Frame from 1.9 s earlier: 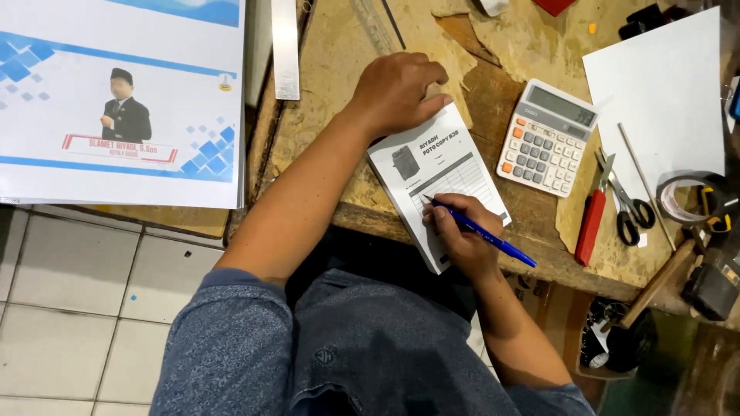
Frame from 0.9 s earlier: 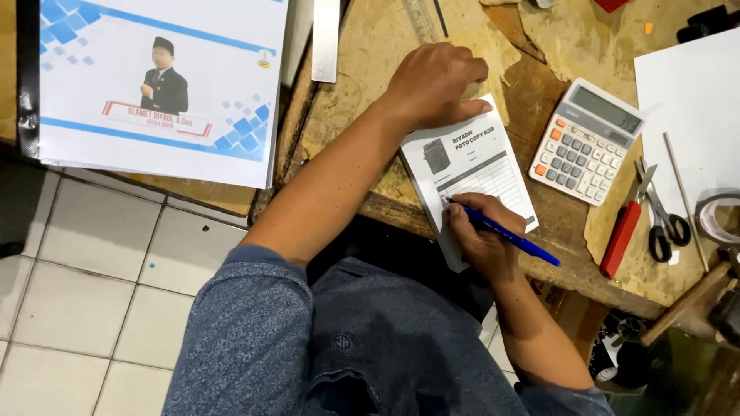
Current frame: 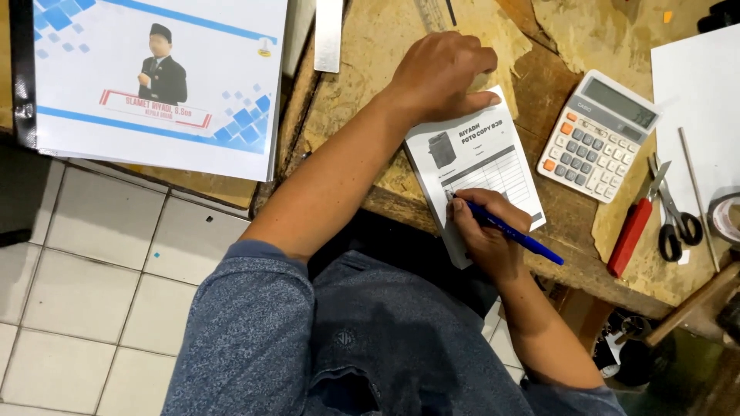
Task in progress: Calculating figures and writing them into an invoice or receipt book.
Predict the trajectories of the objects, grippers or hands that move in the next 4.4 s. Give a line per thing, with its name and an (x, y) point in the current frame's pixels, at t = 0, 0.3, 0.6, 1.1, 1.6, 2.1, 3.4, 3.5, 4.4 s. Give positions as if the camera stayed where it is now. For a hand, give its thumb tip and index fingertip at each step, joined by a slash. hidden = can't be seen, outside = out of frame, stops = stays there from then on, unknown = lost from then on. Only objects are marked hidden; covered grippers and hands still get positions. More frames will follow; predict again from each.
blue ballpoint pen: (506, 229) (508, 229) (512, 230) (514, 228) (512, 227) (514, 226) (519, 220) stops
right hand: (456, 203)/(459, 195) (456, 204)/(460, 197) (461, 204)/(465, 197) (462, 202)/(464, 195) (463, 201)/(464, 193) (463, 201)/(466, 192) (468, 197)/(472, 190) (469, 199)/(472, 191) (473, 194)/(477, 190)

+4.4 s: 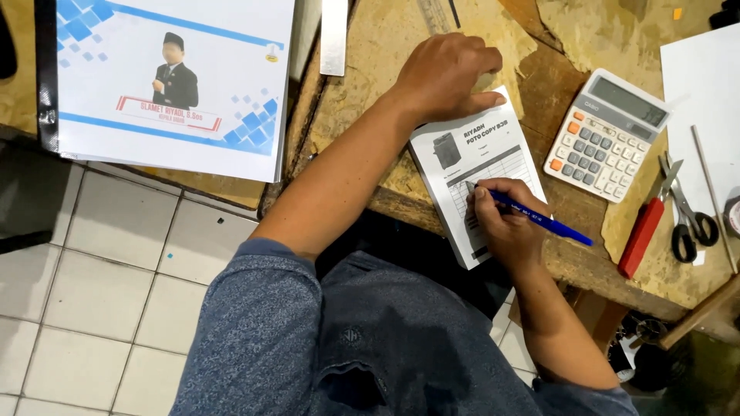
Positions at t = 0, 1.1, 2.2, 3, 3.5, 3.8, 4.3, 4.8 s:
blue ballpoint pen: (532, 215) (527, 215) (551, 204) (634, 243) (625, 218) (612, 187) (632, 227) (625, 236)
left hand: (493, 96)/(486, 75) (489, 95)/(482, 72) (494, 98)/(497, 82) (490, 32)/(485, 35) (492, 30)/(487, 33) stops
right hand: (480, 191)/(484, 187) (477, 191)/(481, 187) (505, 182)/(509, 172) (652, 209)/(646, 199) (645, 188)/(633, 185) (627, 155)/(617, 146) (648, 196)/(633, 187) (644, 205)/(633, 194)

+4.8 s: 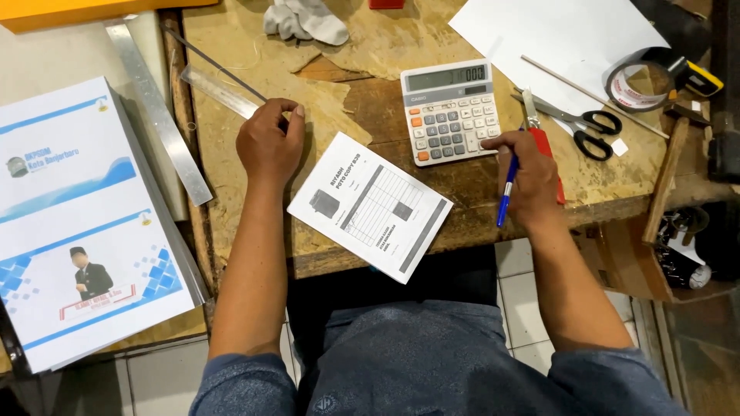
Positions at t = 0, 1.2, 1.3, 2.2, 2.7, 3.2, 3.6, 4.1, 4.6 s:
blue ballpoint pen: (510, 181) (494, 218) (497, 217) (427, 199) (425, 197) (427, 193) stops
left hand: (294, 110)/(296, 110) (329, 143)/(323, 132) (328, 142)/(321, 131) (329, 146)/(313, 137) stops
right hand: (504, 149)/(491, 146) (460, 192)/(452, 176) (461, 192)/(461, 179) (383, 202)/(384, 193) (380, 203)/(381, 194) (384, 200)/(382, 191) (383, 199)/(383, 190) stops

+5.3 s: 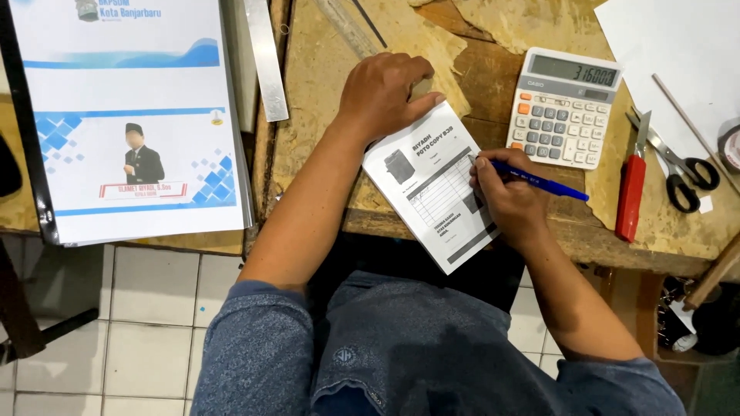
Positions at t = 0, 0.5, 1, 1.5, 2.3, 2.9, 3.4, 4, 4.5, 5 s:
blue ballpoint pen: (531, 178) (533, 179) (513, 259) (545, 282) (505, 247) (476, 233) (477, 231) (490, 221) stops
right hand: (479, 163)/(482, 159) (482, 162)/(485, 159) (479, 233)/(475, 210) (499, 264)/(496, 236) (453, 218)/(455, 192) (426, 217)/(430, 206) (427, 216)/(428, 210) (438, 207)/(442, 202) (437, 211)/(440, 204) (442, 203)/(442, 197)

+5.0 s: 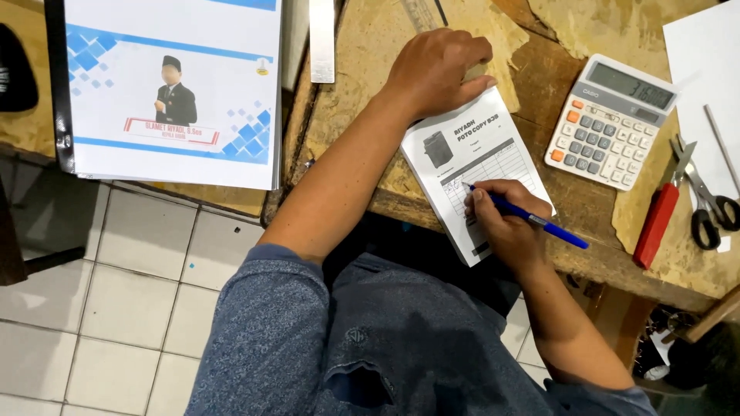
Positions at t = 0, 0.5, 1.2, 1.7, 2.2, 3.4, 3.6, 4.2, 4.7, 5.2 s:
blue ballpoint pen: (527, 216) (533, 215) (530, 213) (540, 208) (545, 205) (544, 204) (543, 205) (546, 202) (554, 200) (592, 202)
right hand: (478, 194)/(479, 187) (481, 192)/(483, 191) (480, 191)/(481, 186) (491, 187)/(494, 182) (494, 183)/(496, 182) (496, 177)/(499, 176) (495, 177)/(500, 175) (499, 175)/(504, 175) (505, 175)/(508, 169) (544, 171)/(549, 168)

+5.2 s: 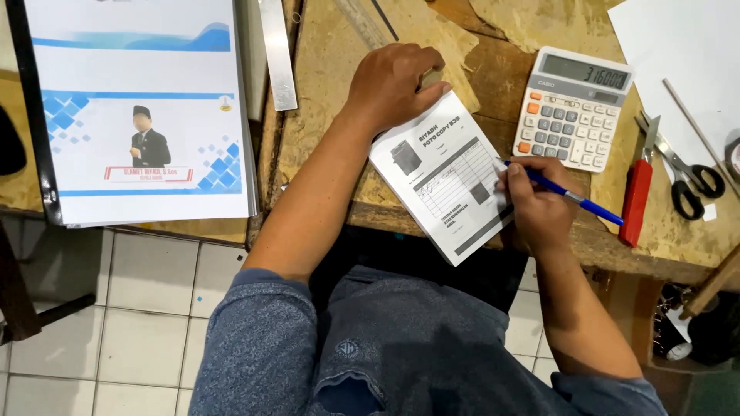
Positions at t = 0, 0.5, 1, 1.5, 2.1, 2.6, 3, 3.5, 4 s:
blue ballpoint pen: (563, 193) (536, 187) (530, 189) (532, 186) (534, 186) (534, 182) (534, 180) (535, 179) (585, 198)
right hand: (513, 168)/(518, 165) (487, 169)/(492, 162) (483, 171)/(485, 164) (483, 170)/(484, 163) (486, 169)/(488, 163) (488, 164)/(489, 160) (490, 164)/(490, 160) (492, 162)/(495, 155) (543, 164)/(547, 154)

